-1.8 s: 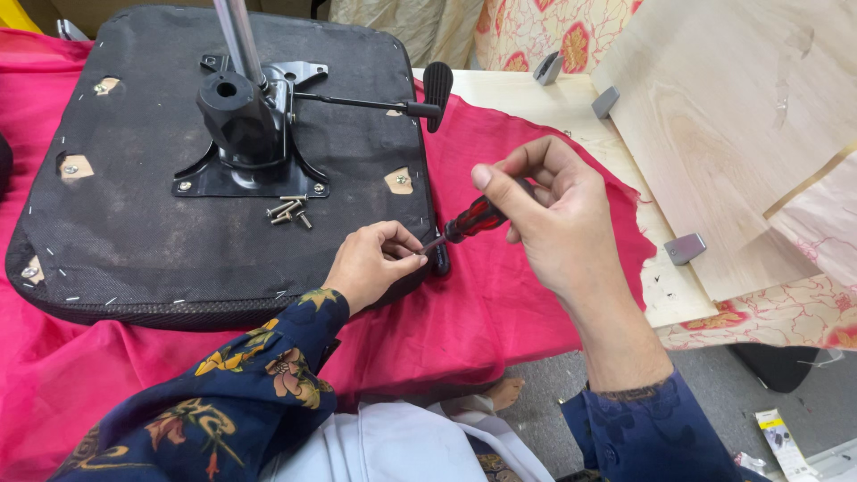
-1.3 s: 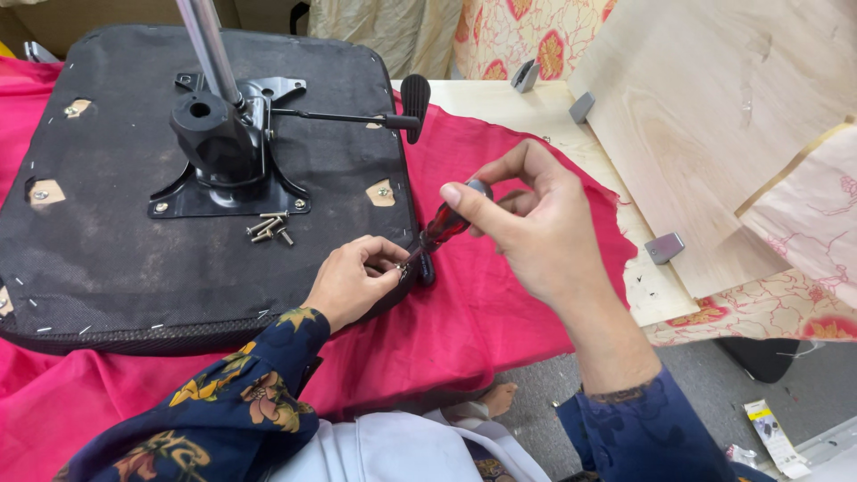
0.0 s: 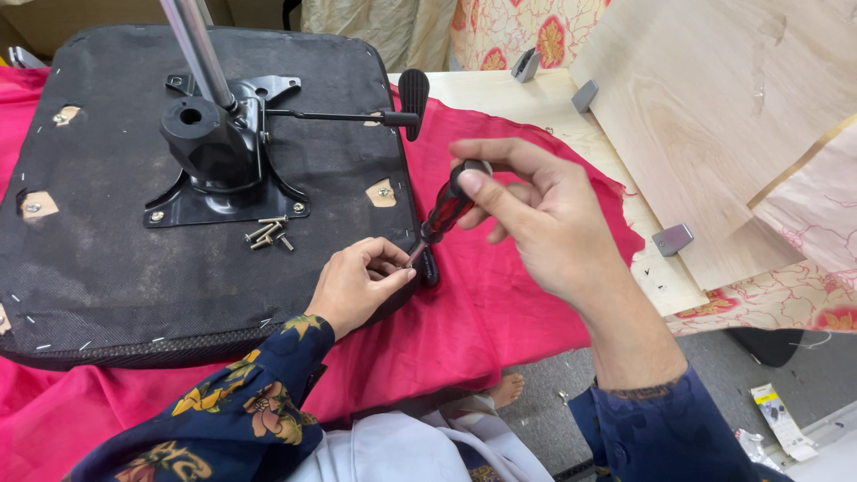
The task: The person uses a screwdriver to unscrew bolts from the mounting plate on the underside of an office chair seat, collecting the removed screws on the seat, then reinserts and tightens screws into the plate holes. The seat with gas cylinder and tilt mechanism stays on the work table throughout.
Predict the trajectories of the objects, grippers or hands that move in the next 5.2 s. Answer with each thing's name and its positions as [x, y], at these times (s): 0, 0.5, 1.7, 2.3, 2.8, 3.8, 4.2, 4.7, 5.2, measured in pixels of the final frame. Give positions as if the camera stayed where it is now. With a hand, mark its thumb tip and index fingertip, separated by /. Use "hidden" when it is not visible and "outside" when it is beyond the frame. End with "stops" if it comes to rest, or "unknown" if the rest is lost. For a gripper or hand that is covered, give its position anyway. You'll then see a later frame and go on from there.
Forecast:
red and black screwdriver: [443, 216] [447, 214] [451, 230] [453, 230] [448, 234] [441, 216] [445, 229] [437, 230] [439, 217]
right hand: [464, 179]/[455, 153] [481, 168]/[465, 150] [480, 162]/[472, 155] [466, 184]/[471, 177] [452, 192]/[481, 188] [480, 170]/[460, 151] [448, 174]/[475, 173] [439, 191]/[477, 179] [469, 189]/[462, 160]

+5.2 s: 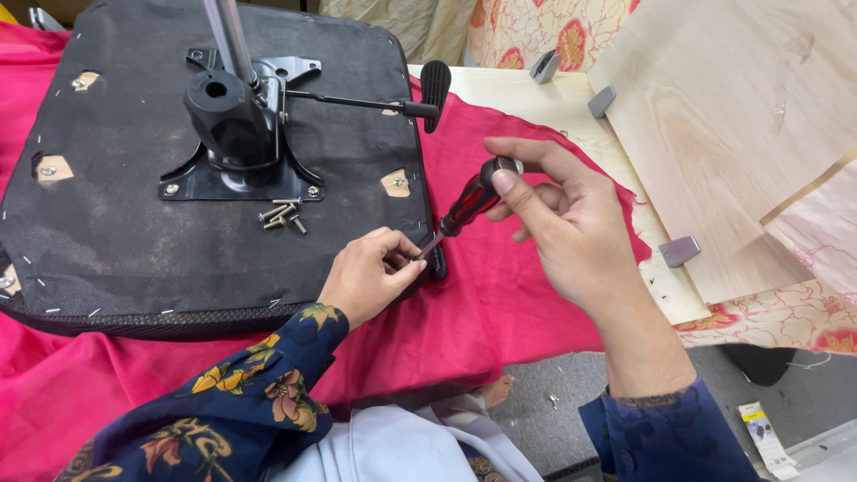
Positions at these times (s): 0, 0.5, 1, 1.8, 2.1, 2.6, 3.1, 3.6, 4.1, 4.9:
red and black screwdriver: [465, 209] [469, 213] [468, 214] [467, 215] [469, 216] [473, 229] stops
left hand: [422, 264]/[413, 259] [423, 267]/[413, 263] [417, 269]/[412, 260] [419, 270]/[413, 261] [421, 269]/[413, 262] [425, 277]/[412, 269] [420, 282]/[416, 257] [411, 278]/[417, 254] [398, 262]/[397, 244] [401, 268]/[403, 262]
right hand: [499, 183]/[493, 154] [507, 184]/[493, 148] [502, 171]/[492, 148] [493, 180]/[498, 164] [499, 187]/[491, 161] [487, 191]/[507, 162] [483, 178]/[501, 172] [485, 179]/[516, 179] [487, 189]/[519, 188] [491, 180]/[495, 176]

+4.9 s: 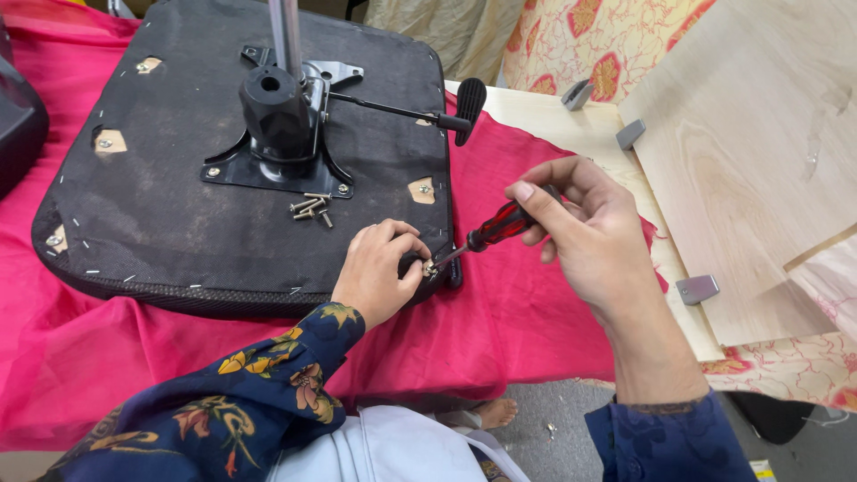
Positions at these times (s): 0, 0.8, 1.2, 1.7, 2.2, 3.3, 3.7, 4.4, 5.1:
left hand: [420, 264]/[422, 258] [426, 278]/[423, 247] [424, 272]/[420, 260] [417, 268]/[418, 258] [413, 266]/[416, 258] [399, 234]/[399, 223] [398, 232]/[399, 226] [400, 233]/[399, 227] [426, 274]/[407, 242]
right hand: [518, 185]/[522, 182] [550, 190]/[528, 172] [516, 182]/[525, 182] [506, 204]/[532, 208] [511, 184]/[521, 176] [520, 179]/[508, 187] [519, 191]/[537, 207] [513, 191]/[523, 192] [510, 178]/[522, 187]

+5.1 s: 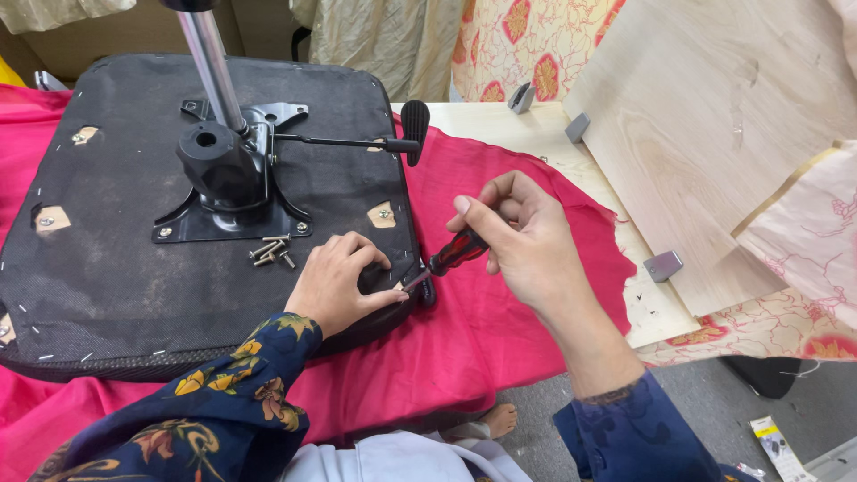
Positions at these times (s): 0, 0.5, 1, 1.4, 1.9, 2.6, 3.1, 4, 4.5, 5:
red and black screwdriver: [455, 252] [447, 258] [446, 250] [443, 244] [451, 252] [458, 250] [442, 251] [441, 263] [434, 254] [433, 242]
left hand: [403, 298]/[380, 269] [403, 303]/[381, 272] [401, 302]/[383, 269] [398, 298]/[386, 269] [400, 298]/[388, 272] [399, 299]/[391, 278] [408, 305]/[400, 292] stops
right hand: [461, 196]/[475, 202] [451, 211]/[484, 222] [456, 212]/[476, 206] [465, 209]/[453, 191] [455, 203]/[471, 201] [468, 203]/[493, 203] [449, 215]/[471, 203] [446, 219]/[465, 211] [448, 223]/[458, 207] [453, 213]/[439, 193]

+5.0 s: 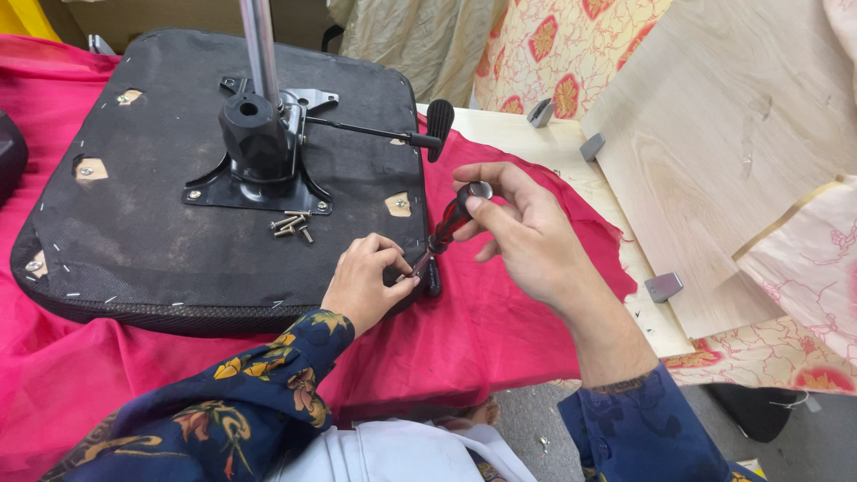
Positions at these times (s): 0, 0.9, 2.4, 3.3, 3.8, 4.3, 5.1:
red and black screwdriver: [449, 225] [448, 224] [479, 183] [350, 295] [358, 289] [363, 273] [471, 189]
silver screw: hidden hidden hidden hidden [291, 226] [288, 219] [375, 138]
left hand: [412, 281]/[403, 275] [410, 282]/[405, 274] [414, 283]/[404, 278] [281, 232]/[265, 213] [291, 230]/[282, 227] [285, 223]/[278, 221] [373, 140]/[370, 135]
right hand: [471, 198]/[459, 180] [462, 195]/[452, 182] [567, 159]/[552, 153] [360, 340]/[333, 313] [359, 333]/[341, 305] [361, 311]/[347, 286] [470, 209]/[459, 200]

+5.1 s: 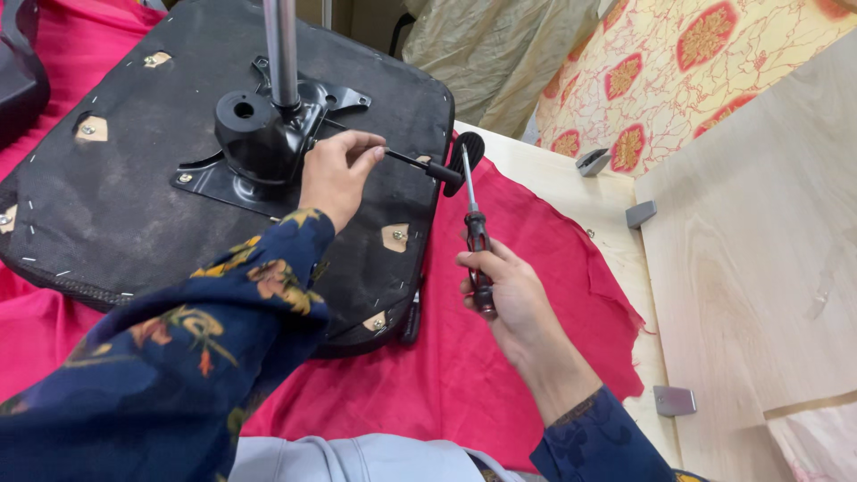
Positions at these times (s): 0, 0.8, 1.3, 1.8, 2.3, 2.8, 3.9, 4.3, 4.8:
red and black screwdriver: [477, 230] [515, 126] [502, 108] [485, 95] [477, 90] [464, 96] [482, 87] [480, 86] [482, 79]
silver screw: [384, 147] [433, 129] [423, 138] [425, 140] [427, 139] hidden [432, 141] stops
left hand: [380, 149]/[380, 142] [436, 141]/[432, 141] [427, 147]/[422, 146] [430, 148]/[421, 140] [431, 149]/[424, 147] stops
right hand: [469, 255]/[461, 238] [523, 134]/[531, 107] [512, 101]/[528, 75] [486, 85]/[497, 56] [474, 78]/[486, 48] [456, 67]/[478, 52] [477, 63]/[496, 46] [475, 62]/[495, 45] [494, 46]/[489, 14]

